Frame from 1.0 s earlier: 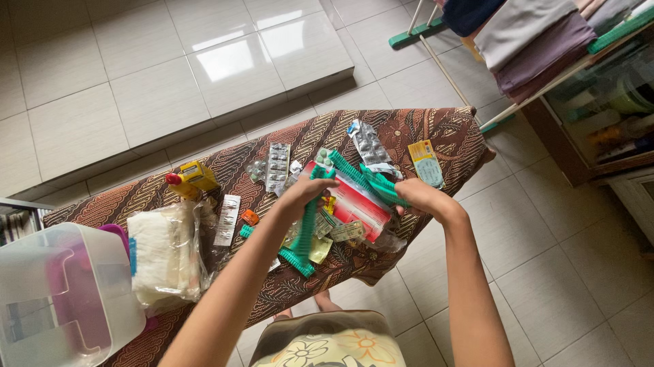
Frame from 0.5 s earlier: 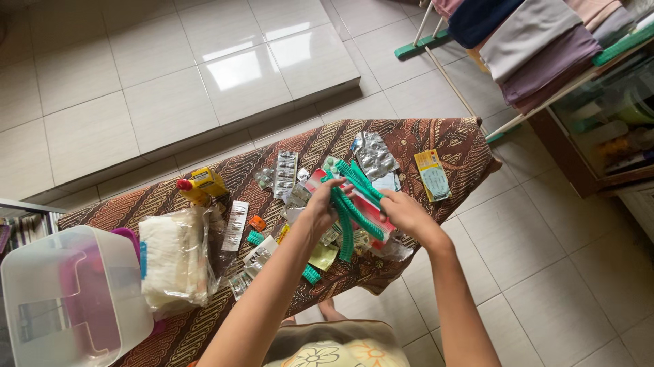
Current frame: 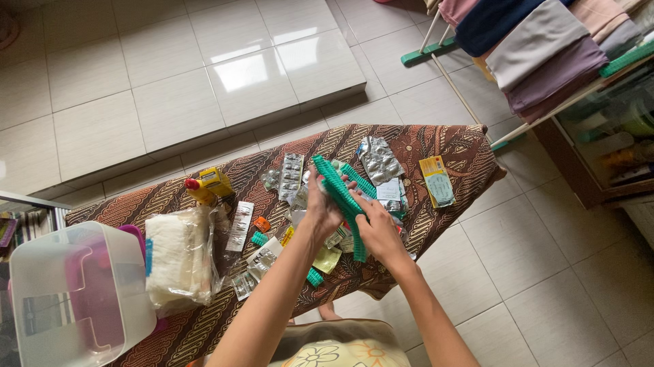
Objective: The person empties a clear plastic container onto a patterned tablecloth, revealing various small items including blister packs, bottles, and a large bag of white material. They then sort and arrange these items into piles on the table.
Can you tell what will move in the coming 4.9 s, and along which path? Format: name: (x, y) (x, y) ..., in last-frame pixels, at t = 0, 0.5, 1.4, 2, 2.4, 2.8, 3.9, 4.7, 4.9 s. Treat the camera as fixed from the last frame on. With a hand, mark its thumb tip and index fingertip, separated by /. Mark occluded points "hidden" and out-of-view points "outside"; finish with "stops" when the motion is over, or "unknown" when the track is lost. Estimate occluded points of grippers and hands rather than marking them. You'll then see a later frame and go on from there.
bunch of green pleated hair caps: (342, 201) (311, 210) (268, 224) (233, 252) (235, 253) (237, 257) (247, 242) (205, 247) (150, 250)
green pleated hair cap: (359, 180) (352, 175) (362, 157) hidden hidden hidden hidden hidden hidden
green pleated hair cap: (310, 273) (310, 273) (310, 273) (310, 273) (288, 266) (284, 262) hidden hidden hidden
left hand: (312, 169)/(346, 177) (304, 180)/(307, 184) (259, 195)/(263, 191) (230, 225)/(232, 222) (235, 228)/(237, 228) (233, 226)/(234, 226) (253, 217)/(255, 217) (209, 232)/(196, 219) (162, 238)/(104, 226)
right hand: (359, 213)/(352, 189) (365, 181)/(365, 174) (356, 160)/(359, 154) (247, 234)/(250, 231) (291, 270)/(297, 256) (303, 257)/(302, 251) (256, 258)/(246, 240) (199, 271)/(214, 236) (159, 274)/(178, 242)

